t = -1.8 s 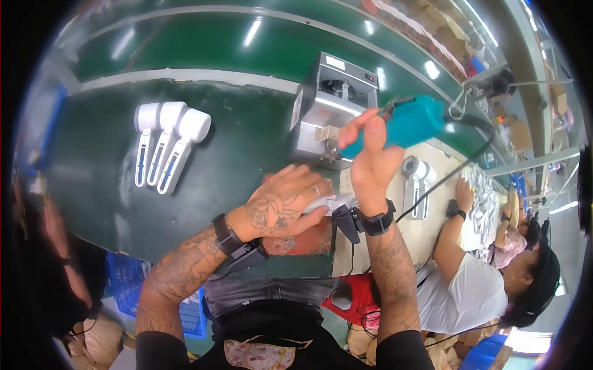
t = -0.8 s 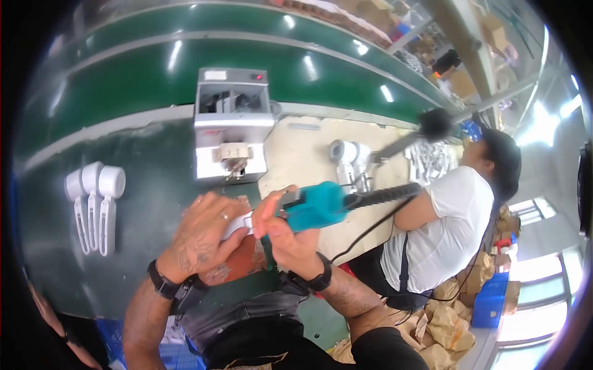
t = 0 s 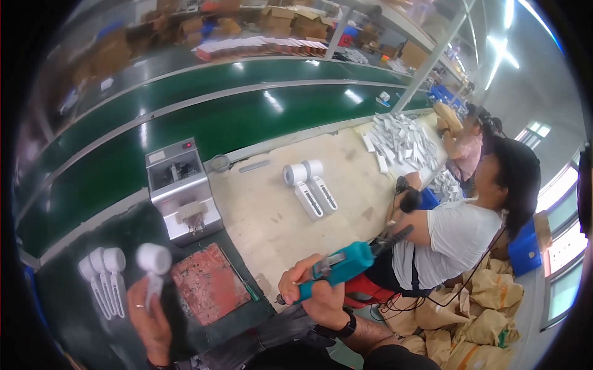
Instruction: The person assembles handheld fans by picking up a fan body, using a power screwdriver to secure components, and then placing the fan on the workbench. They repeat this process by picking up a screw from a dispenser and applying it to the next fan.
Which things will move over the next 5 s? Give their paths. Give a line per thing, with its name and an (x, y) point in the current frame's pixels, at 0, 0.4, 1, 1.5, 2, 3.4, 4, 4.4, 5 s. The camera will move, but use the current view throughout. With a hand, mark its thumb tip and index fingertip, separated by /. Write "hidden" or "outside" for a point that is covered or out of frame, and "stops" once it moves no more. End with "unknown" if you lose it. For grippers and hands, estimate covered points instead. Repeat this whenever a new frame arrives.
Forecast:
teal power screwdriver: (335, 268) (327, 269) (320, 270) (296, 248) (299, 241) (229, 214) (245, 214) (204, 173) (246, 220)
white handheld fan: (153, 275) (124, 276) stops
white handheld fan: (303, 188) (303, 188) (296, 185) (266, 230) (233, 258) (223, 265) (238, 262) (221, 266) (221, 267)
left hand: (152, 299)/(146, 283) (200, 266)/(184, 236) (303, 188)/(283, 189) (263, 237)/(254, 228) (231, 269)/(223, 256) (228, 276)/(218, 253) (237, 276)/(225, 252) (228, 278)/(217, 251) (219, 275)/(214, 255)
right hand: (323, 287)/(294, 277) (303, 287)/(287, 274) (298, 286)/(297, 271) (277, 261)/(278, 248) (277, 253)/(270, 243) (206, 231)/(207, 217) (226, 220)/(229, 225) (181, 186)/(183, 183) (212, 235)/(207, 222)

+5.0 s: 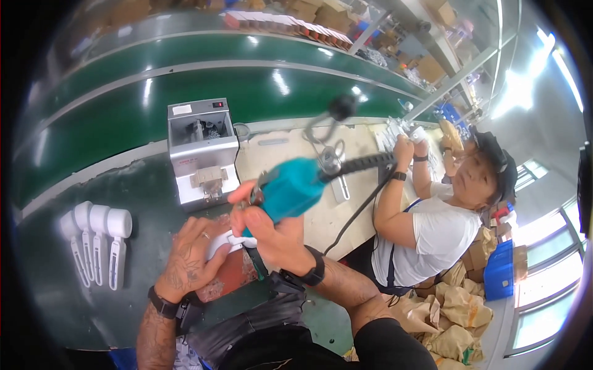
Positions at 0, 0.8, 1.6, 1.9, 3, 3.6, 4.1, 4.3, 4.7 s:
teal power screwdriver: (284, 194) (284, 216) (255, 210) (361, 236) (365, 233) (326, 227) (282, 170) (238, 140) (238, 153)
white handheld fan: (232, 241) (234, 240) (219, 252) (187, 250) (124, 245) stops
white handheld fan: (340, 180) (340, 180) (340, 180) (340, 180) (329, 168) (257, 229) (237, 243) (231, 241) (228, 238)
left hand: (227, 249)/(224, 227) (227, 250)/(225, 230) (226, 260)/(223, 240) (178, 274)/(176, 259) (334, 177)/(320, 171) (248, 239)/(246, 227) (231, 249)/(225, 235) (232, 255)/(225, 225) (230, 253)/(222, 222)
right hand: (246, 206)/(234, 191) (263, 230)/(244, 210) (239, 226)/(234, 216) (353, 248)/(313, 234) (354, 240)/(337, 225) (305, 234)/(295, 222) (265, 179)/(240, 162) (215, 141)/(208, 141) (212, 159)/(210, 161)

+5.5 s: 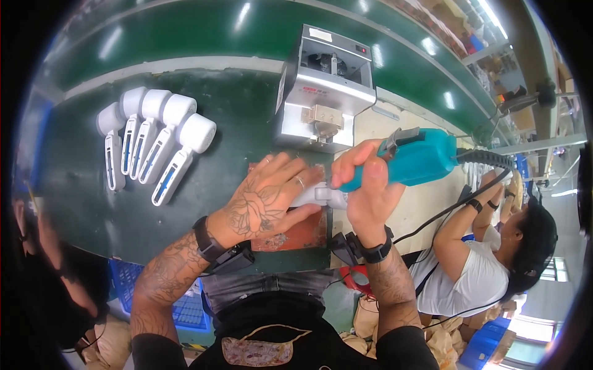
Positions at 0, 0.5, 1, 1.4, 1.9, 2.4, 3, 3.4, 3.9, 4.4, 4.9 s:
teal power screwdriver: (404, 162) (420, 124) (432, 162) (413, 192) (388, 189) (442, 256) (431, 262) (437, 267) (433, 268) (426, 262) (447, 233)
white handheld fan: (170, 132) (170, 132) (170, 132) (170, 132) (170, 132) (170, 132) (170, 132) (105, 110) (99, 116) stops
white handheld fan: (186, 154) (186, 154) (186, 154) (186, 154) (186, 154) (186, 154) (186, 154) (120, 116) (117, 125) stops
white handheld fan: (321, 194) (322, 195) (324, 194) (322, 192) (311, 194) (304, 229) (184, 147) (137, 120) (134, 127) stops
white handheld fan: hidden hidden hidden (410, 155) (410, 155) (410, 155) (410, 155) (410, 155) (413, 158) (394, 160) (321, 195)
white handheld fan: (112, 141) (112, 141) (112, 141) (112, 141) (112, 141) (112, 141) (112, 141) (78, 167) (80, 173) stops
white handheld fan: (132, 125) (132, 125) (132, 125) (132, 125) (132, 125) (132, 125) (132, 125) (80, 128) stops
white handheld fan: (148, 128) (148, 128) (148, 128) (148, 128) (148, 128) (148, 128) (148, 128) (91, 119) (86, 121) stops
left hand: (312, 209)/(316, 176) (314, 210)/(317, 179) (310, 202)/(317, 173) (308, 199)/(316, 172) (302, 201)/(314, 177) (283, 236)/(296, 221) (179, 168)/(178, 140) (139, 138)/(123, 113) (415, 174)/(395, 159) (396, 169)/(390, 154) (312, 198)/(309, 185)
right hand: (375, 162)/(356, 157) (395, 108)/(368, 99) (417, 154)/(379, 134) (394, 198)/(368, 168) (355, 189)/(345, 185) (430, 265)/(399, 235) (440, 273)/(408, 244) (435, 280)/(410, 249) (428, 284)/(405, 251) (416, 279)/(395, 246) (448, 249)/(410, 211)

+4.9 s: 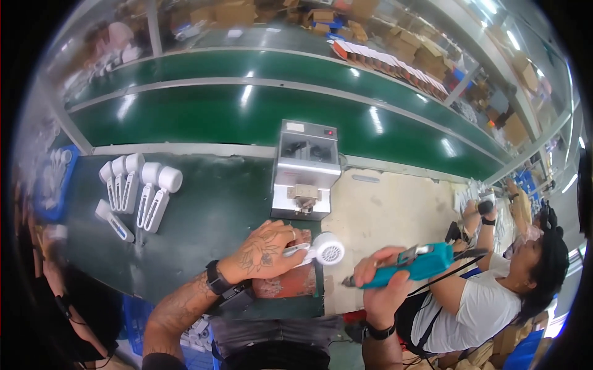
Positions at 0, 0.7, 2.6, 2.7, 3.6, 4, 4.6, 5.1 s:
teal power screwdriver: (410, 265) (334, 172) (343, 192) (347, 205) (333, 240) (387, 240) (384, 216) (366, 232)
white handheld fan: (310, 252) (311, 253) (308, 254) (310, 253) (310, 250) (307, 265) (190, 198) (177, 192)
left hand: (303, 254)/(300, 245) (308, 266)/(311, 239) (300, 257)/(303, 238) (301, 257)/(304, 238) (300, 259)/(307, 237) (297, 269)/(307, 251) (181, 212)/(182, 192) (258, 196)/(261, 183)
right hand: (406, 276)/(378, 254) (326, 165)/(319, 166) (340, 183)/(329, 184) (349, 194)/(335, 191) (343, 245)/(334, 239) (361, 233)/(348, 221) (356, 213)/(362, 202) (402, 252)/(348, 215)

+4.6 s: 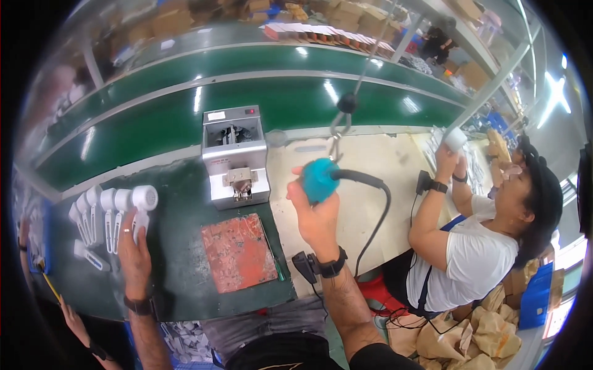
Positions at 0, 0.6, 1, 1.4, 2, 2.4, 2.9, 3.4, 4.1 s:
teal power screwdriver: (318, 181) (297, 203) (289, 206) stops
left hand: (138, 230)/(133, 211) (196, 194)/(198, 182) (213, 209)/(212, 193) (214, 211)/(212, 195) (215, 213)/(212, 196) (215, 212)/(212, 196) (216, 213)/(213, 196) (216, 213)/(213, 196) (220, 219)/(213, 195)
right hand: (293, 186)/(297, 174) (344, 216)/(283, 190) (291, 154)/(288, 150) (273, 177)/(277, 165) (271, 183)/(278, 167) stops

